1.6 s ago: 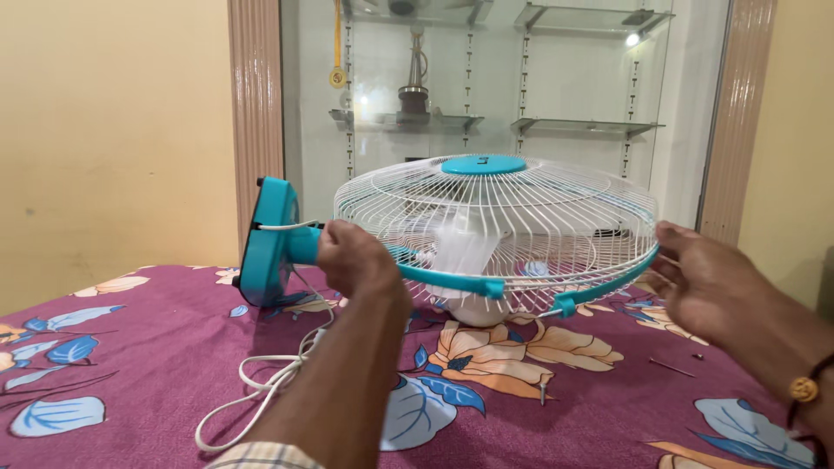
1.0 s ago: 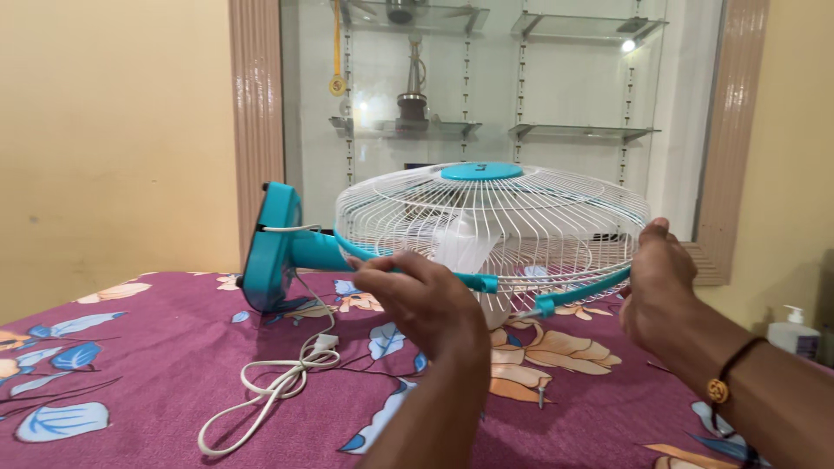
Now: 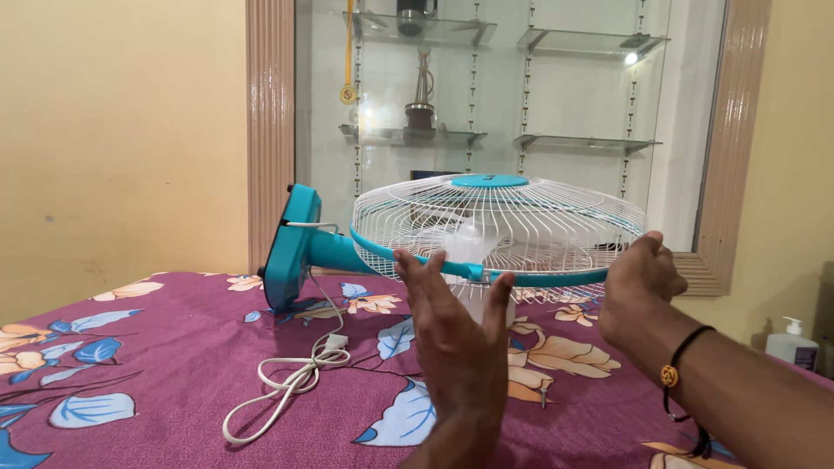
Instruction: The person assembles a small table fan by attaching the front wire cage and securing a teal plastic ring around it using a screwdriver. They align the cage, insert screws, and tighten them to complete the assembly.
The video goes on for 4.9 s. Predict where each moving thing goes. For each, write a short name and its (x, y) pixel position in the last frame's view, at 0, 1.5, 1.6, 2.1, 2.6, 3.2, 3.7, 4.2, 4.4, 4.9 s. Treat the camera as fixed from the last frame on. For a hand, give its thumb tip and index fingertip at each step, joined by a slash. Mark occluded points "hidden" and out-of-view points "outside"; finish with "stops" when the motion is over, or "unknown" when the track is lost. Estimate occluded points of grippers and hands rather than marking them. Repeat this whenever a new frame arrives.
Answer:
teal plastic ring: (521, 280) (512, 265) stops
left hand: (513, 273)/(407, 247) (485, 256)/(447, 265) (484, 257)/(447, 268) (480, 256)/(445, 267) (474, 254)/(436, 265) (474, 255)/(436, 264) (475, 255)/(438, 267) (469, 257)/(435, 263) (476, 257)/(435, 259) (469, 255)/(434, 262)
right hand: (659, 233)/(645, 250) (641, 253)/(627, 255) (634, 259)/(627, 254) (625, 261)/(637, 245) (623, 260)/(638, 248) (615, 270)/(635, 250) (624, 258)/(631, 252) (628, 258)/(657, 248) (635, 255)/(640, 253) (668, 235)/(649, 263)

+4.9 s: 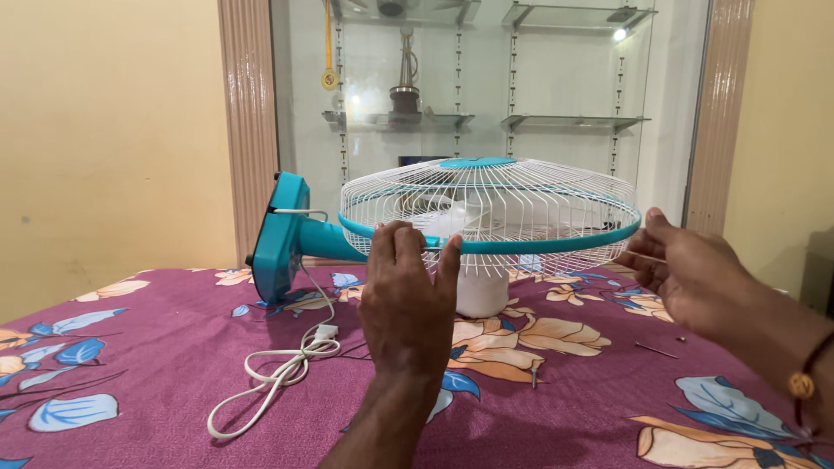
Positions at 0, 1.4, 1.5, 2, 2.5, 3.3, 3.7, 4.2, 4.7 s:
teal plastic ring: (500, 246) (500, 251) (500, 250) (497, 248) (496, 246) (572, 244) stops
left hand: (458, 238)/(422, 247) (448, 242)/(414, 249) (448, 239)/(413, 246) (448, 240)/(412, 242) (443, 241)/(409, 245) (447, 239)/(411, 241) (447, 245)/(412, 245) (435, 251)/(415, 238) (425, 242)/(410, 234)
right hand: (658, 213)/(640, 242) (648, 214)/(643, 232) (646, 215)/(646, 232) (641, 208)/(629, 217) (638, 207)/(617, 214) (458, 272)/(443, 229) (449, 254)/(445, 233) stops

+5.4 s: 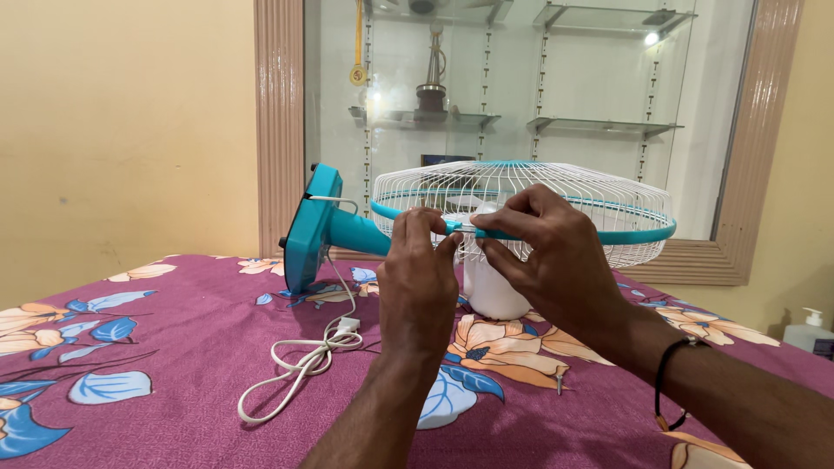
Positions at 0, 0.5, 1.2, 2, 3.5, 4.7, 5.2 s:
left hand: (457, 231)/(437, 224) (452, 230)/(437, 223) (454, 233)/(441, 223) (460, 229)/(438, 227) (455, 233)/(437, 232) (455, 243)/(434, 235) (471, 249)/(462, 218)

